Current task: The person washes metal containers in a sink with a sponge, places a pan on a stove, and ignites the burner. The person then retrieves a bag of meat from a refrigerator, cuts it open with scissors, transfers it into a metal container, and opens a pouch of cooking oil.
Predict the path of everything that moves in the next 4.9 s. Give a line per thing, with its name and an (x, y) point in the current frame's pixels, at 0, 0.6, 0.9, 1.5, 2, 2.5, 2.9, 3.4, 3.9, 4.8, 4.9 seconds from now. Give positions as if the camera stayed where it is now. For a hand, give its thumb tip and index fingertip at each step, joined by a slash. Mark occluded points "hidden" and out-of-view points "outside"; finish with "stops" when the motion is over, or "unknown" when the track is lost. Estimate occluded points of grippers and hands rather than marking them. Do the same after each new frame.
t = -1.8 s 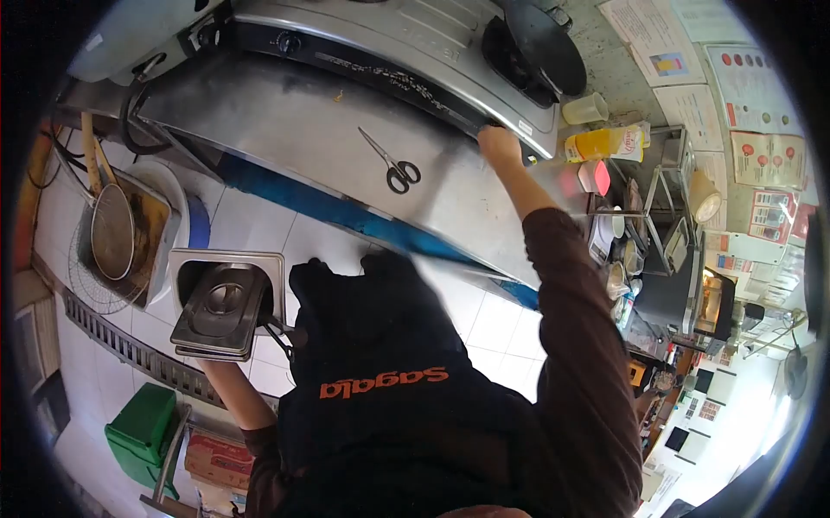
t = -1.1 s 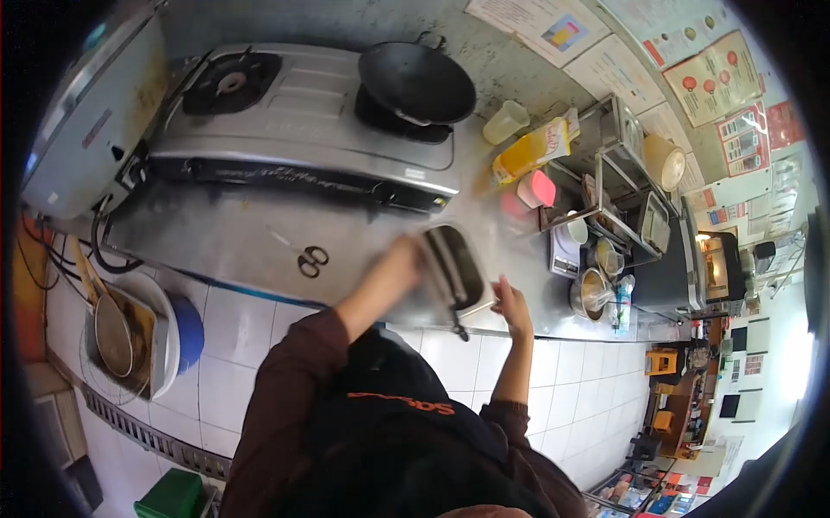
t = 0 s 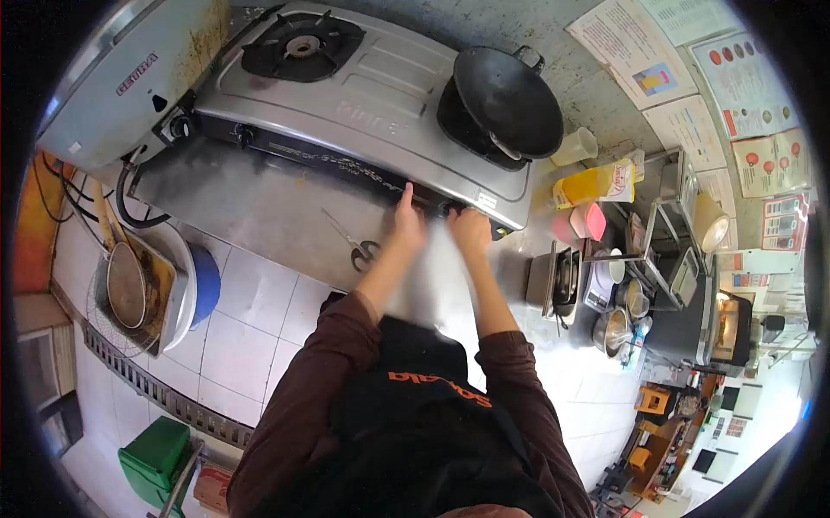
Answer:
right hand: (453, 210)/(462, 219) (437, 214)/(454, 213) (456, 207)/(456, 218) (448, 218)/(455, 213) (452, 214)/(457, 224) (441, 229)/(448, 228) (451, 220)/(453, 229) (451, 225)/(451, 240) (436, 231)/(439, 232) (450, 221)/(454, 231) (449, 221)/(454, 228)

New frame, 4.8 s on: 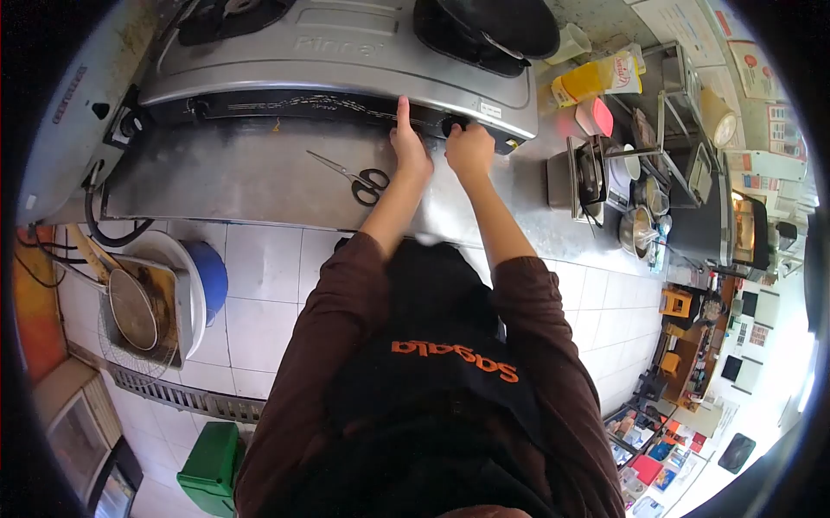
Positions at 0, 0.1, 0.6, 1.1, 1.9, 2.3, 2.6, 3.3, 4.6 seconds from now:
stacked steel lids: (590, 172) (590, 172) (590, 172) (590, 172) (590, 172) (590, 172) (590, 172) (667, 198) (586, 201)
black measuring spoon: hidden hidden hidden hidden hidden hidden hidden (639, 226) (661, 214)
left hand: (402, 99)/(409, 108) (405, 99)/(409, 109) (403, 102)/(416, 104) (417, 101)/(415, 112) (421, 94)/(418, 111) (419, 99)/(421, 107) (420, 253)/(418, 225) (511, 252)/(498, 239) (601, 173)/(596, 165)
right hand: (455, 127)/(461, 138) (454, 126)/(461, 134) (438, 148)/(448, 145) (457, 136)/(460, 146) (443, 140)/(448, 144) (452, 146)/(457, 146) (514, 155)/(530, 145) (690, 215)/(694, 215) (630, 196)/(626, 203)

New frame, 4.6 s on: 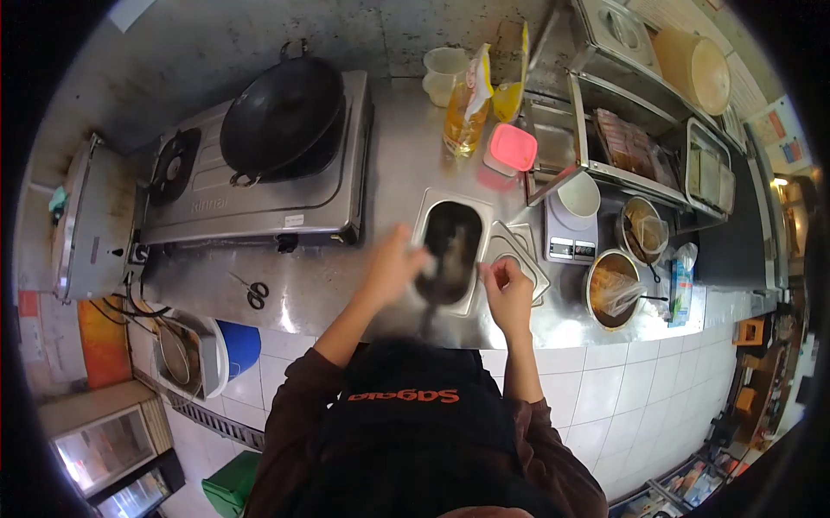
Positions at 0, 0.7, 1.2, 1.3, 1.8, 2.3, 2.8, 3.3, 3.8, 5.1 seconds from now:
steel food pan: (449, 253) (262, 383) outside outside outside (246, 480) (368, 289) (381, 265) (407, 247) (417, 235)
steel food pan: (438, 249) (438, 249) (438, 249) (438, 249) (438, 249) (438, 249) (438, 249) (443, 234) (406, 133) (404, 130)
black measuring spoon: (431, 308) (252, 410) (240, 504) (244, 508) (239, 499) (243, 442) (550, 266) (475, 198) (434, 107) (418, 149)
black measuring spoon: (428, 313) (217, 455) outside outside (240, 516) (256, 462) (532, 294) (476, 222) (438, 125) (409, 251)
left hand: (422, 251)/(407, 243) (264, 418)/(264, 415) outside outside outside (256, 492)/(245, 485) (340, 295)/(335, 286) (357, 281)/(352, 267) (379, 268)/(371, 252) (366, 302)/(367, 301)
right hand: (481, 269)/(490, 277) (276, 419)/(256, 411) (265, 507)/(254, 501) (268, 511)/(258, 506) (267, 507)/(255, 500) (289, 466)/(275, 453) (529, 319)/(533, 300) (461, 247)/(467, 244) (431, 135)/(440, 139) (474, 140)/(443, 147)

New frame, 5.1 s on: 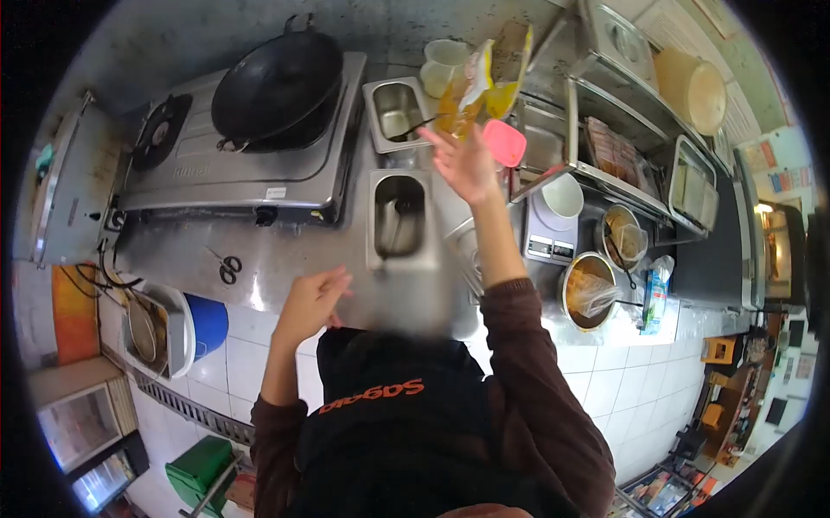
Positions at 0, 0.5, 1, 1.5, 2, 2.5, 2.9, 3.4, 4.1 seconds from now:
left hand: (345, 278)/(344, 279) (299, 405)/(294, 399) (246, 471)/(248, 472) (197, 493)/(203, 494) (151, 489)/(155, 490) (134, 501)/(140, 502) (117, 509)/(118, 510) unknown
right hand: (468, 127)/(435, 132) (219, 380)/(221, 386) (262, 358)/(261, 353) (110, 425)/(109, 421) (116, 438)/(117, 433) (101, 446)/(102, 446) (111, 467)/(111, 466) (118, 490)/(118, 489) unknown

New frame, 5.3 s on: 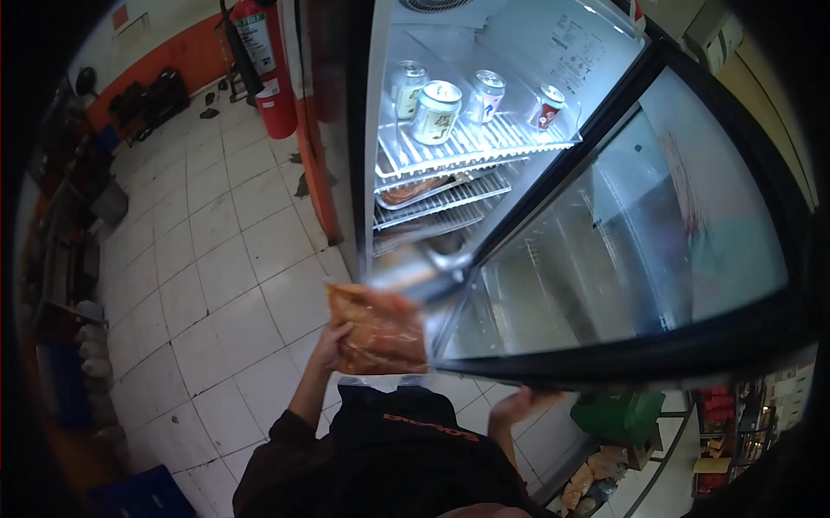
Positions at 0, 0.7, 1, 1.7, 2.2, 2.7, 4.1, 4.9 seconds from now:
black-handled scissors: hidden hidden hidden hidden (739, 336) (739, 336) (743, 340) (758, 342)
black-framed glass refrigerator door: (635, 253) (405, 176) (405, 176) hidden hidden hidden hidden hidden
plastic bag of orange marinated meat: (379, 332) (565, 343) (662, 339) (731, 343) (749, 345) (756, 356) (750, 319) (751, 328)
left hand: (350, 321)/(355, 308) (551, 329)/(550, 323) (655, 327)/(653, 325) (731, 346)/(729, 347) (750, 345)/(749, 346) (758, 354)/(758, 353) (749, 323)/(747, 320) (750, 330)/(748, 327)
right hand: (526, 387)/(563, 377) (589, 339)/(597, 326) (678, 334)/(672, 333) (729, 345)/(730, 349) (747, 351)/(747, 353) (752, 364)/(752, 365) (743, 341)/(742, 341) (757, 344)/(758, 346)

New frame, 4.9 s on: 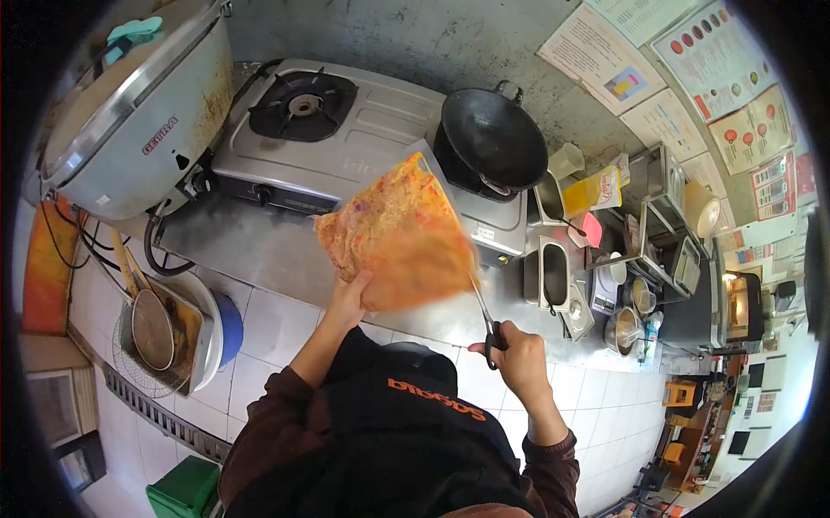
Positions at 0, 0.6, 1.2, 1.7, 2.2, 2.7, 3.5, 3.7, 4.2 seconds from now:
black-handled scissors: (489, 325) (493, 317) (503, 315) (505, 322) (506, 322) (504, 311) (462, 295) hidden hidden
plastic bag of orange marinated meat: (397, 237) (409, 244) (421, 260) (428, 275) (435, 293) (432, 306) (393, 303) (464, 304) (535, 286)
left hand: (367, 271)/(364, 249) (374, 282)/(377, 260) (388, 296)/(390, 267) (396, 308)/(398, 277) (400, 319)/(404, 290) (393, 321)/(403, 299) (360, 313)/(375, 297) (425, 308)/(434, 299) (518, 299)/(511, 285)
right hand: (470, 350)/(504, 347) (475, 338)/(509, 339) (485, 336)/(521, 336) (480, 343)/(520, 344) (478, 340)/(514, 344) (482, 329)/(517, 337) (464, 309)/(475, 302) (480, 306)/(486, 295) (569, 292)/(570, 289)

